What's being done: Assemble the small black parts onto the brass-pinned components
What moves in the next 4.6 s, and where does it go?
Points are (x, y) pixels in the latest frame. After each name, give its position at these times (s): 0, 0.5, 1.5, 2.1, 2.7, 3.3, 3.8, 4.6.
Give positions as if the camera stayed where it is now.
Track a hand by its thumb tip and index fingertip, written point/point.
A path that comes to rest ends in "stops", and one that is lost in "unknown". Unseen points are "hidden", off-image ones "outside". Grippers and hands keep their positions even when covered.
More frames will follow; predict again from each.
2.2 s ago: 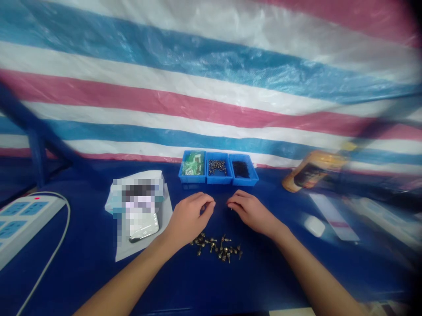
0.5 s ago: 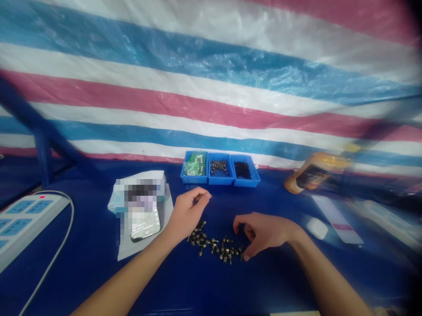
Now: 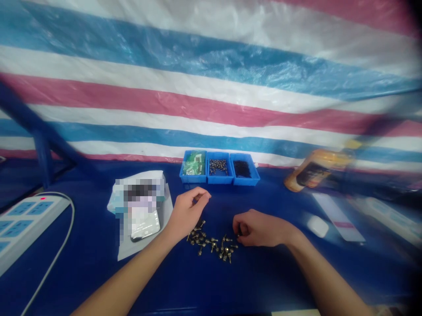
brass-pinned component: (240, 231) (226, 222) (223, 213) (222, 212) hidden hidden hidden hidden
left hand: (208, 195)/(210, 201) (211, 198)/(212, 204) (224, 213)/(228, 217) (222, 212)/(222, 214) (216, 200)/(215, 205) (214, 201)/(215, 204) (215, 201)/(215, 204) (200, 186)/(196, 187)
right hand: (244, 241)/(238, 237) (230, 228)/(224, 229) (226, 219)/(224, 219) (227, 218)/(219, 211) (232, 201)/(231, 200) (232, 196)/(243, 209) (240, 186)/(237, 197) (221, 214)/(218, 207)

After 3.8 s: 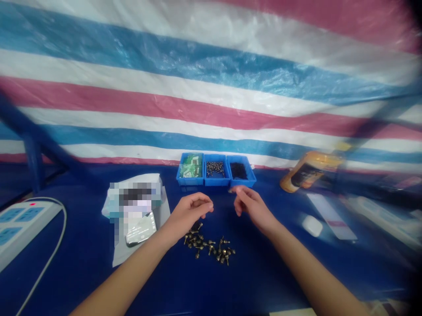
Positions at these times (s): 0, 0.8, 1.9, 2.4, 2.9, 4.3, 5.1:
brass-pinned component: hidden hidden (210, 208) (219, 197) (222, 195) (213, 205) hidden
left hand: (213, 203)/(212, 206) (198, 189)/(193, 189) (206, 198)/(206, 196) (206, 200)/(208, 197) (207, 200)/(208, 197) (212, 208)/(215, 206) (198, 191)/(201, 192)
right hand: (237, 188)/(234, 198) (219, 216)/(216, 209) (213, 212)/(208, 211) (221, 200)/(220, 194) (225, 195)/(224, 196) (217, 204)/(214, 207) (206, 223)/(203, 212)

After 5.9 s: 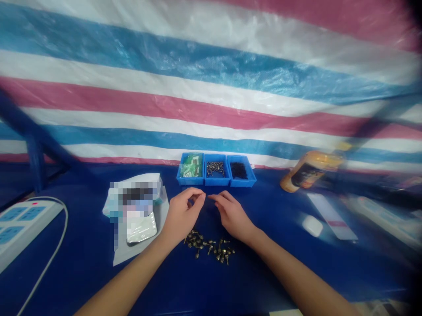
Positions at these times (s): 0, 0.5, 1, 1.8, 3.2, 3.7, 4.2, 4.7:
left hand: (204, 195)/(206, 198) (206, 197)/(207, 200) (202, 194)/(203, 197) (208, 198)/(209, 201) (198, 190)/(201, 190) (197, 189)/(201, 195) stops
right hand: (219, 204)/(208, 199) (223, 195)/(230, 206) (215, 210)/(208, 206) (213, 204)/(210, 204) (215, 205)/(216, 207) (196, 228)/(188, 224) (190, 226)/(188, 221) (200, 218)/(198, 216)

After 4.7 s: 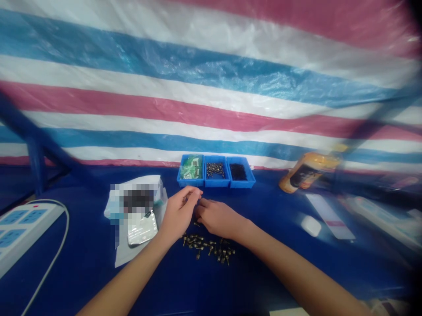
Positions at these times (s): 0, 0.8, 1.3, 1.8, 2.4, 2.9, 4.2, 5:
left hand: (199, 191)/(202, 196) (177, 217)/(180, 219) (194, 219)/(195, 222) (210, 212)/(211, 212) (210, 210)/(212, 213) (214, 211)/(215, 216) (212, 206)/(214, 208) (214, 208)/(215, 211)
right hand: (200, 219)/(199, 217) (206, 210)/(202, 209) (215, 209)/(210, 207) (219, 211)/(218, 211) (214, 217)/(214, 217) (216, 215)/(210, 209) (221, 204)/(221, 208) (219, 208)/(217, 210)

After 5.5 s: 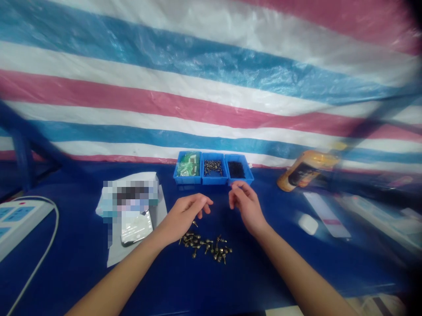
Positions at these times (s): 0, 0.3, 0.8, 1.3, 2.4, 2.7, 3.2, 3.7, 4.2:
brass-pinned component: (194, 224) (194, 224) (191, 220) (191, 220) (197, 208) (202, 209) stops
left hand: (206, 197)/(212, 206) (204, 196)/(207, 202) (185, 220)/(187, 223) (188, 217)/(189, 223) (196, 212)/(197, 215) (199, 212)/(203, 214) (201, 215)/(206, 216) (202, 215)/(206, 217) (203, 212)/(208, 214)
right hand: (234, 186)/(233, 190) (227, 192)/(226, 195) (199, 230)/(191, 225) (199, 229)/(194, 227) (213, 208)/(215, 210) (224, 196)/(230, 200) (227, 189)/(224, 189) (224, 188)/(230, 202) (212, 203)/(209, 202)

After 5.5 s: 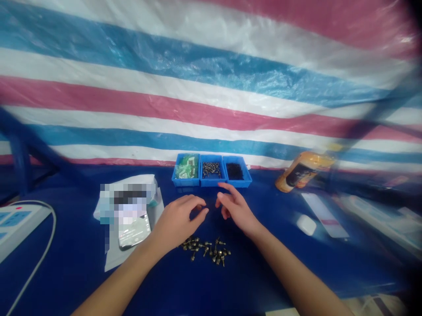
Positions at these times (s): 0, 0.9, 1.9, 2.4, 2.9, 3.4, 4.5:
pile of brass-pinned components: (206, 249) (206, 249) (212, 217) (213, 220) stops
left hand: (204, 210)/(205, 210) (176, 232)/(174, 204) (213, 226)/(215, 205) (220, 230)/(216, 199) (221, 235)/(218, 203) (220, 232)/(218, 203) (218, 230)/(217, 203)
right hand: (218, 195)/(216, 186) (219, 287)/(218, 222) (214, 230)/(212, 203) (233, 211)/(222, 203) (227, 215)/(223, 209) (230, 212)/(225, 210) (224, 186)/(223, 179)

